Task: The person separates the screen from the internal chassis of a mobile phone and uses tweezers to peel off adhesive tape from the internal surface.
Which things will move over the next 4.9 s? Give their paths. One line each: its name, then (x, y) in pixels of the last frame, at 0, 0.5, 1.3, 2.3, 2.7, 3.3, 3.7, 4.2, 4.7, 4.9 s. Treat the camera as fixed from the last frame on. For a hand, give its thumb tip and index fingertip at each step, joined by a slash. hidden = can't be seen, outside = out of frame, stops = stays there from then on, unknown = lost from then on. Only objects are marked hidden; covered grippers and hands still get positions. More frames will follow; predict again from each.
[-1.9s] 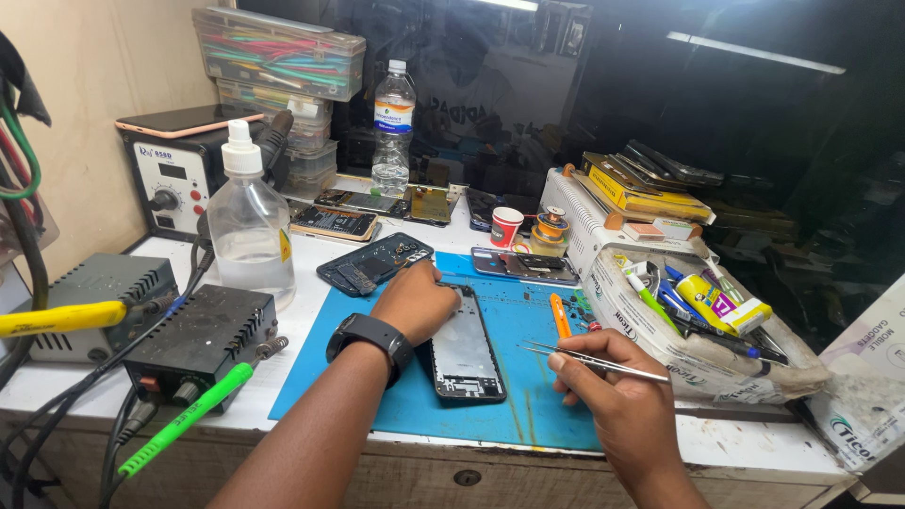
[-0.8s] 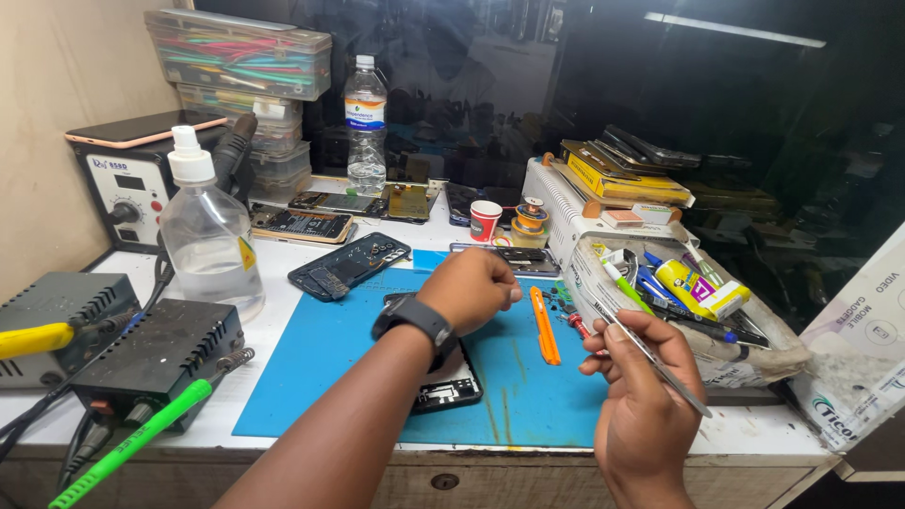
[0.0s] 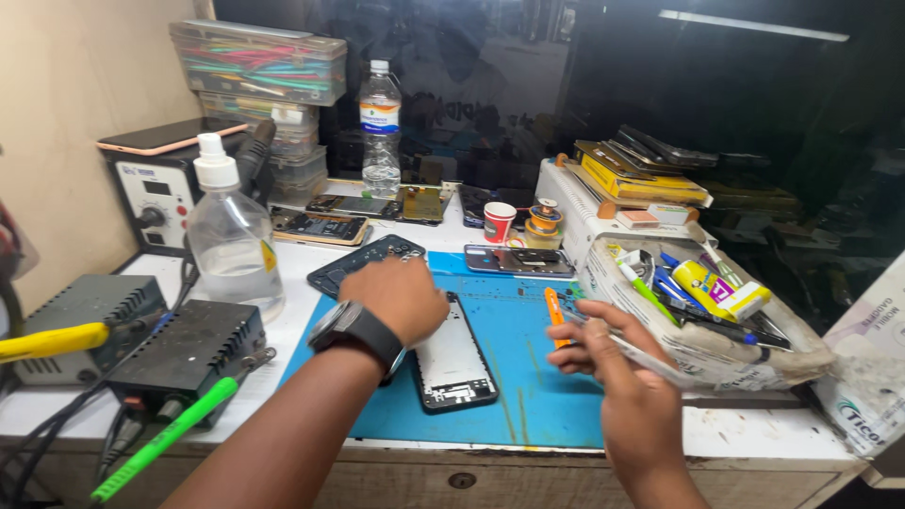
black phone chassis with silver inner plate: (451, 352) (441, 343) (448, 326) (444, 341) (446, 343) (449, 350) stops
metal tweezers: (632, 352) (541, 383) (566, 366) (572, 388) (571, 393) (575, 391) (577, 390) (578, 387) (575, 387) (570, 388)
left hand: (439, 295)/(418, 293) (442, 294)/(413, 288) (447, 298)/(422, 290) (434, 307)/(413, 298) (431, 309)/(411, 294) (439, 311)/(419, 297) stops
right hand: (593, 329)/(577, 310) (507, 374)/(493, 371) (530, 365)/(519, 363) (527, 391)/(532, 391) (521, 396)/(528, 394) (532, 396)/(532, 392) (528, 395)/(531, 392) (530, 391)/(528, 387) stops

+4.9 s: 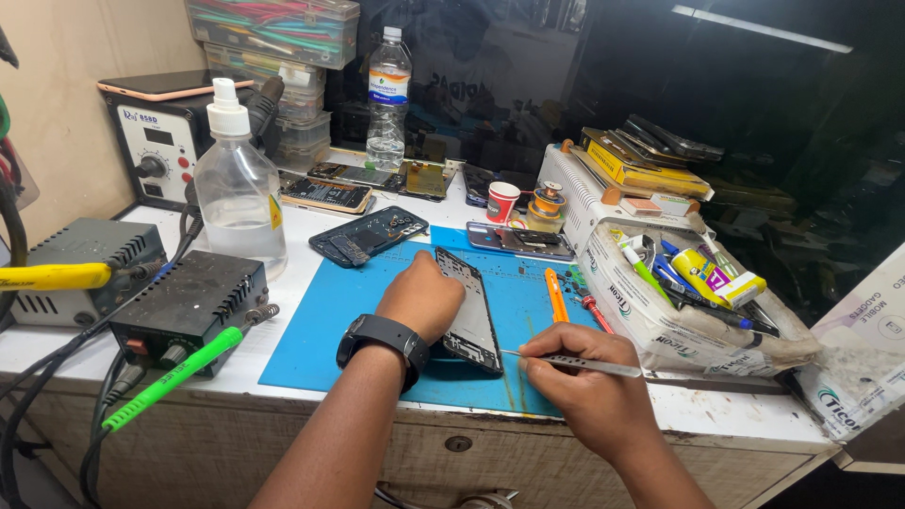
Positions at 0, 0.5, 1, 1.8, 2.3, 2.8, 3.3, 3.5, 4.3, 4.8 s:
metal tweezers: (573, 362) (579, 358) (578, 357) (575, 350) (581, 347) (567, 342) (567, 337) (583, 340) (575, 344) (575, 345)
right hand: (528, 363)/(526, 359) (534, 366)/(531, 362) (532, 361)/(531, 360) (528, 354)/(528, 353) (529, 352)/(530, 350) (523, 345)/(524, 343) (521, 341)/(523, 340) (531, 344)/(531, 345) (527, 347)/(525, 346) (527, 345)/(524, 347)

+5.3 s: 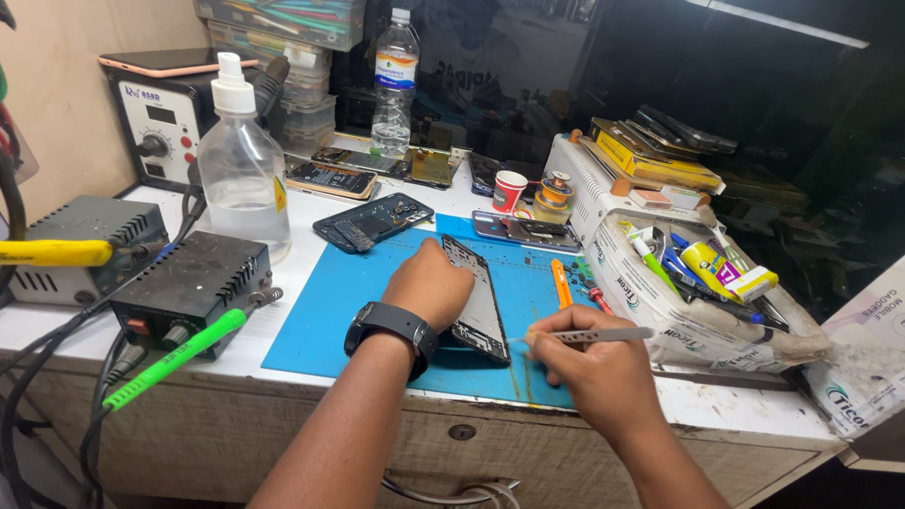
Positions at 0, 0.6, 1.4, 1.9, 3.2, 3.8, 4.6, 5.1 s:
metal tweezers: (583, 336) (582, 333) (589, 336) (586, 338) (599, 335) (613, 343) (616, 356) (603, 358)
right hand: (534, 338)/(533, 339) (536, 332)/(540, 336) (534, 343)/(539, 344) (535, 348)/(539, 345) (552, 345)/(543, 343) (569, 355)/(560, 357) (581, 374)/(576, 372) (568, 375)/(564, 374)

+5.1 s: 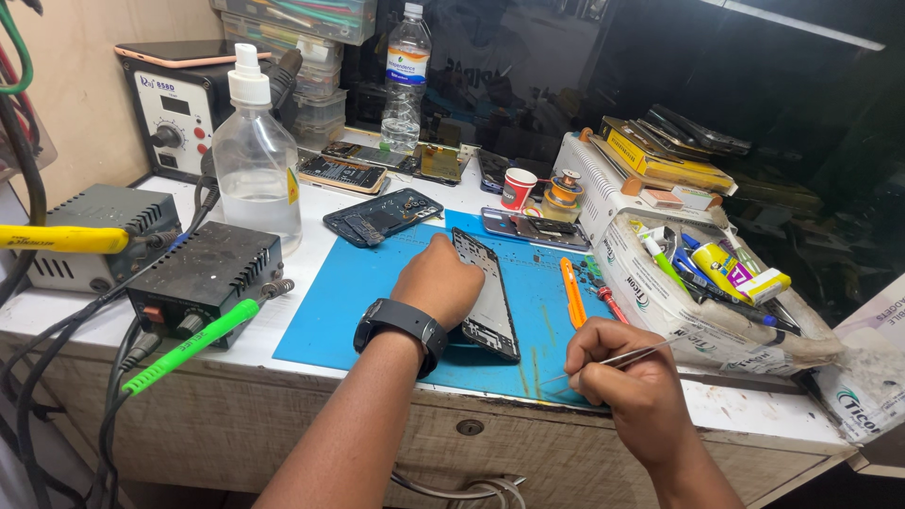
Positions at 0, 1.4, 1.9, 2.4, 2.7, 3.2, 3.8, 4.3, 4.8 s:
metal tweezers: (617, 359) (604, 338) (601, 338) (604, 334) (612, 330) (615, 330) (587, 337) (601, 335) (609, 344)
right hand: (581, 375)/(577, 374) (551, 341)/(554, 342) (551, 339)/(554, 340) (559, 330)/(556, 331) (562, 326)/(560, 324) (569, 324)/(566, 320) (546, 338)/(546, 325) (562, 334)/(555, 329) (560, 345)/(563, 350)

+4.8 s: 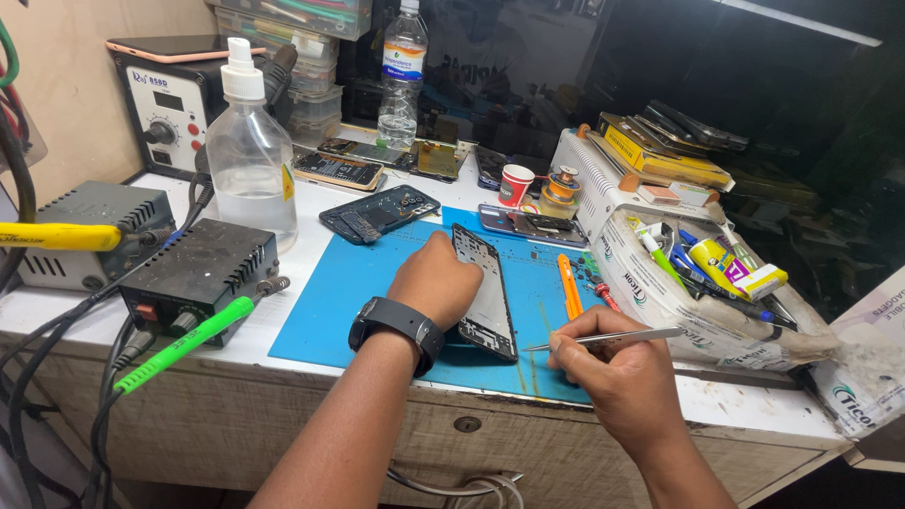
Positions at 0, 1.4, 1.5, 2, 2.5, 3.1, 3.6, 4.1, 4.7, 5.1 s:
right hand: (556, 342)/(559, 347) (547, 346)/(553, 347) (546, 345)/(552, 347) (546, 346)/(549, 344) (545, 343)/(547, 336) stops

